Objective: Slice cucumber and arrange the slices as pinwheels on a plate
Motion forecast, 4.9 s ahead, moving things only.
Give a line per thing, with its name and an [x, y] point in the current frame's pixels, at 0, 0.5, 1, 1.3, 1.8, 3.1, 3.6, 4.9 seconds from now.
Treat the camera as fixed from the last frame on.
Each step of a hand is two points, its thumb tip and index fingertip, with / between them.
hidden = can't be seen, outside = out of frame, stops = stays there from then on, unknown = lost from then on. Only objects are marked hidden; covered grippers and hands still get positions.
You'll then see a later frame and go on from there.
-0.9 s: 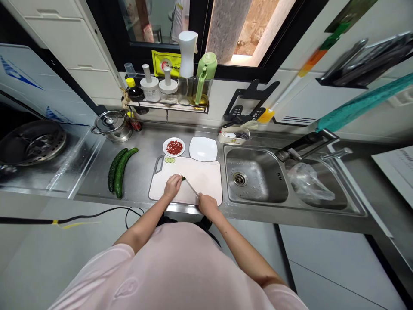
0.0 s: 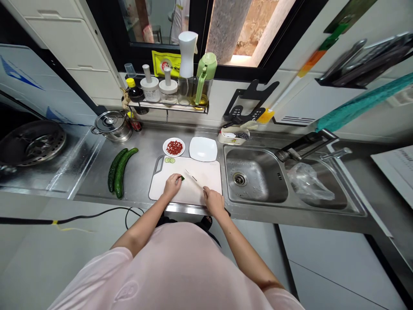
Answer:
kitchen cleaver with black handle: [199, 185] [200, 184] [202, 186] [202, 185] [204, 185] [204, 186] [204, 182] [187, 181]
thin cucumber slice: hidden [192, 176] [190, 178] [183, 170] [174, 161] stops
left hand: [180, 179]/[183, 176] [175, 173]/[175, 168] [192, 179]/[192, 176] [183, 170]/[183, 169] [173, 163]/[173, 160] [174, 163]/[176, 161] [176, 169]/[176, 167] [180, 179]/[183, 177]
right hand: [205, 192]/[204, 189] [205, 192]/[205, 182] [206, 193]/[204, 183] [209, 193]/[208, 183] [212, 195]/[210, 185] [212, 196]/[211, 186] [210, 191]/[208, 188] [191, 187]/[193, 188]

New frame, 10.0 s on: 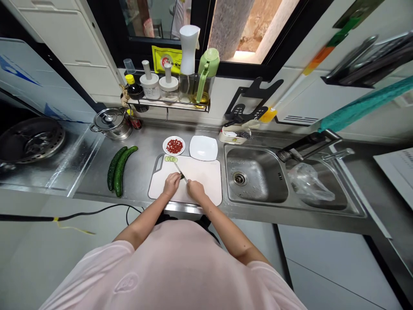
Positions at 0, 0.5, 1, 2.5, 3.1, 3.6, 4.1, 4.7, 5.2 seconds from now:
kitchen cleaver with black handle: [184, 177] [188, 183] [188, 183] [189, 185] [184, 178] [189, 184] [185, 179] [185, 179] [189, 184]
right hand: [189, 184]/[189, 185] [193, 190]/[192, 191] [193, 191]/[193, 191] [195, 193]/[194, 193] [192, 187]/[190, 187] [196, 194]/[195, 194] [193, 188]/[190, 188] [193, 188]/[190, 187] [195, 191]/[194, 191]

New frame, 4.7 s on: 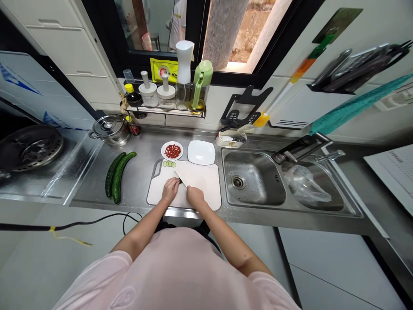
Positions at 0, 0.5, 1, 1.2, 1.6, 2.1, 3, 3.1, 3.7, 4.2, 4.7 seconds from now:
kitchen cleaver with black handle: [183, 183] [187, 188] [183, 183] [181, 180] [184, 184] [187, 188] [194, 189] [194, 189] [198, 186] [199, 187] [203, 187]
thin cucumber slice: hidden hidden hidden hidden hidden hidden hidden hidden [186, 179] [187, 179] [175, 167]
left hand: [178, 183]/[181, 181] [178, 183]/[181, 181] [178, 183]/[181, 181] [178, 183]/[181, 181] [178, 183]/[181, 181] [178, 183]/[181, 182] [178, 182]/[180, 180] [177, 181]/[179, 180] [182, 177]/[182, 172] [185, 178]/[186, 177] [173, 169]/[174, 167]
right hand: [191, 192]/[189, 192] [194, 196]/[192, 196] [191, 191]/[189, 191] [190, 190]/[188, 190] [192, 192]/[189, 192] [194, 197]/[193, 196] [198, 197]/[199, 198] [199, 196]/[200, 196] [203, 192]/[203, 184] [205, 193]/[204, 184] [210, 196]/[210, 186]

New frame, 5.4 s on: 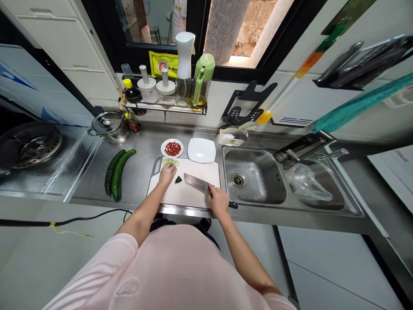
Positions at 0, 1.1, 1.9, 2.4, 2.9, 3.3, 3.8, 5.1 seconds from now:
kitchen cleaver with black handle: [203, 186] [203, 186] [198, 182] [191, 182] [187, 182] stops
left hand: [176, 169]/[177, 168] [176, 169]/[177, 167] [176, 178]/[178, 176] [178, 181]/[180, 177] stops
right hand: [211, 195]/[210, 186] [211, 195]/[210, 186] [205, 189]/[203, 186] [194, 189]/[195, 189] [190, 189]/[192, 190] [190, 189]/[191, 190] [191, 191]/[191, 192] [192, 192]/[191, 192]

